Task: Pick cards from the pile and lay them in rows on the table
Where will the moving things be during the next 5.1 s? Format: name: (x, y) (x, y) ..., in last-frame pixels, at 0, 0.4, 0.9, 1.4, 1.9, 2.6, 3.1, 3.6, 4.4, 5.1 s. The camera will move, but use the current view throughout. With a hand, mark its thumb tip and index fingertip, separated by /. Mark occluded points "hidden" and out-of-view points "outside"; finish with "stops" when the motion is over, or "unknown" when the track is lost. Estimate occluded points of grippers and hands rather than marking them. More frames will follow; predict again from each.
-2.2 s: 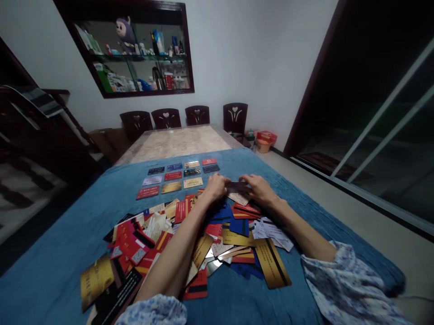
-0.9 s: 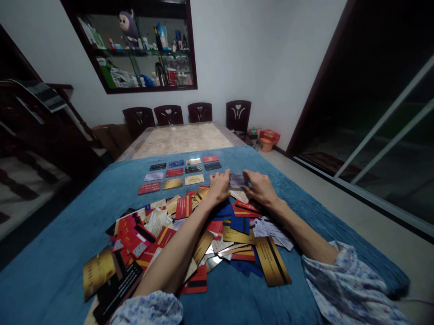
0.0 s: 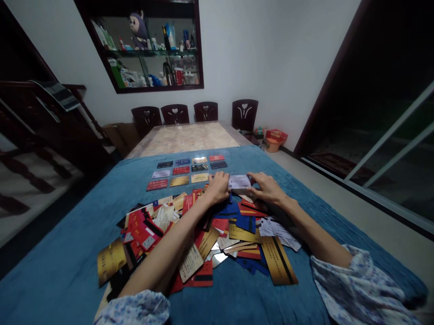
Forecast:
pale lavender card: (239, 182) (231, 185) (221, 189) (201, 191) (176, 191) (153, 185) (149, 178) (151, 174) stops
left hand: (227, 190)/(229, 181) (221, 193)/(223, 185) (213, 197)/(214, 189) (196, 200)/(199, 192) (176, 199)/(181, 190) (157, 193)/(161, 185) (152, 186)/(156, 179) (154, 181)/(158, 177) stops
right hand: (249, 188)/(245, 177) (241, 191)/(238, 182) (233, 194)/(229, 185) (217, 196)/(216, 188) (198, 195)/(197, 186) (176, 191)/(176, 183) (170, 184)/(172, 177) (169, 179)/(171, 173) stops

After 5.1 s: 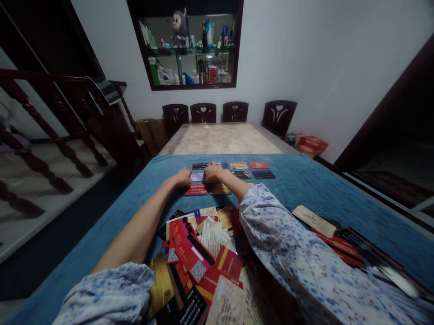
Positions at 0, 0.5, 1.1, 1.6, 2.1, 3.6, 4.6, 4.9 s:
left hand: (188, 182)/(192, 179) (188, 182)/(192, 178) (200, 181)/(203, 178) (231, 194)/(233, 195) (253, 217)/(264, 208) (254, 226)/(266, 224) (255, 217)/(261, 221) (254, 213)/(265, 208)
right hand: (207, 180)/(205, 175) (207, 179)/(206, 174) (226, 181)/(224, 181) (255, 196)/(253, 195) (274, 212)/(269, 208) (279, 234)/(269, 226) (292, 214)/(277, 207) (290, 214)/(276, 203)

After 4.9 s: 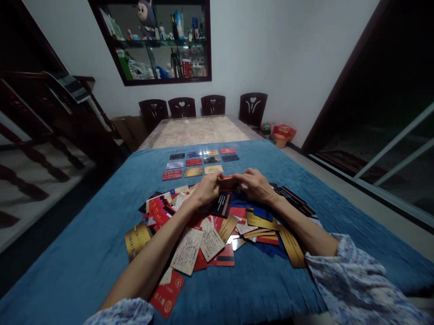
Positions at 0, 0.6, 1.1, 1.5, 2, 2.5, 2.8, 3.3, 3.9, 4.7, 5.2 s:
shiny gold card: (229, 182) (228, 181) (228, 181) (227, 182) (223, 178) (204, 173) (195, 171) stops
left hand: (216, 186)/(224, 182) (218, 188)/(224, 178) (218, 189)/(222, 176) (219, 189)/(221, 181) (215, 185)/(214, 180) (195, 181)/(196, 175) (188, 178)/(190, 174) (184, 178)/(187, 175) stops
right hand: (241, 183)/(231, 177) (239, 185)/(232, 173) (238, 186)/(233, 174) (238, 187)/(234, 178) (233, 183)/(231, 177) (214, 179)/(214, 173) (207, 176)/(206, 172) (201, 176)/(201, 171) (200, 177)/(200, 172) (202, 176)/(201, 174) (201, 175)/(200, 170)

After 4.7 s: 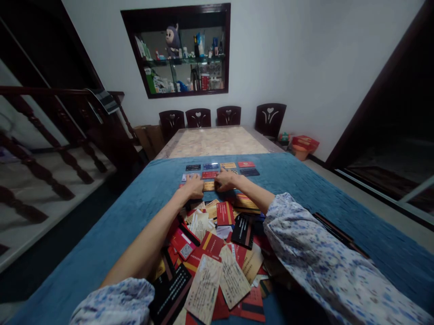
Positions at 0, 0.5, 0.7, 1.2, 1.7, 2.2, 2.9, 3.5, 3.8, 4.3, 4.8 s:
left hand: (200, 193)/(202, 189) (200, 194)/(203, 189) (200, 196)/(204, 190) (219, 212)/(217, 210) (237, 222)/(225, 216) (230, 220)/(223, 219) (227, 224)/(222, 222) (220, 222)/(219, 223) (217, 216)/(218, 220) (210, 210)/(216, 213) (207, 214)/(216, 212)
right hand: (219, 190)/(218, 188) (219, 189)/(217, 184) (225, 191)/(220, 188) (231, 206)/(225, 203) (234, 211)/(224, 211) (236, 214)/(228, 211) (235, 213)/(225, 211) (233, 211)/(226, 213) (235, 209)/(226, 211) (234, 206)/(225, 205) (235, 205)/(224, 198)

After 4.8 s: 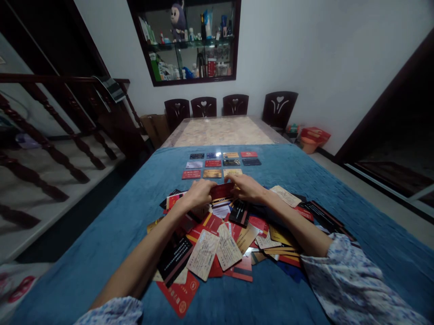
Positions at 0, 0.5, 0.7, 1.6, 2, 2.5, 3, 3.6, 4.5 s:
red card with gold stripe: (222, 191) (222, 187) (221, 186) (222, 186) (225, 183) (224, 181) (215, 171) (212, 163) (212, 163)
left hand: (207, 197)/(216, 195) (207, 190)/(214, 187) (206, 190)/(213, 186) (208, 190)/(212, 182) (209, 190)/(214, 180) (209, 187)/(215, 179) (206, 178)/(209, 170) (202, 168)/(207, 163) (203, 168)/(208, 166)
right hand: (234, 191)/(225, 183) (234, 190)/(225, 180) (234, 190)/(225, 179) (235, 188)/(229, 183) (235, 186)/(232, 180) (234, 186)/(230, 178) (227, 176)/(222, 168) (221, 166)/(221, 163) (221, 167)/(220, 164)

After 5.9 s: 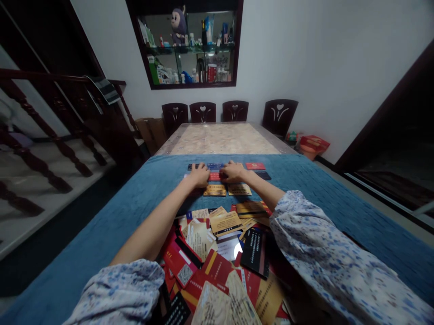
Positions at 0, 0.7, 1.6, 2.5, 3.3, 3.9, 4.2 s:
gold card with black stripe: (226, 223) (226, 223) (226, 223) (231, 226) (231, 224) (237, 220) (236, 219)
left hand: (204, 183)/(210, 177) (203, 185)/(208, 187) (225, 224)/(219, 226) (230, 237)/(226, 238) (227, 235)/(225, 234) (227, 229)/(232, 227) (216, 225)/(227, 224)
right hand: (223, 181)/(222, 177) (229, 179)/(229, 183) (236, 224)/(233, 221) (242, 237)/(235, 229) (239, 234)/(233, 228) (245, 220)/(242, 226) (250, 213)/(243, 217)

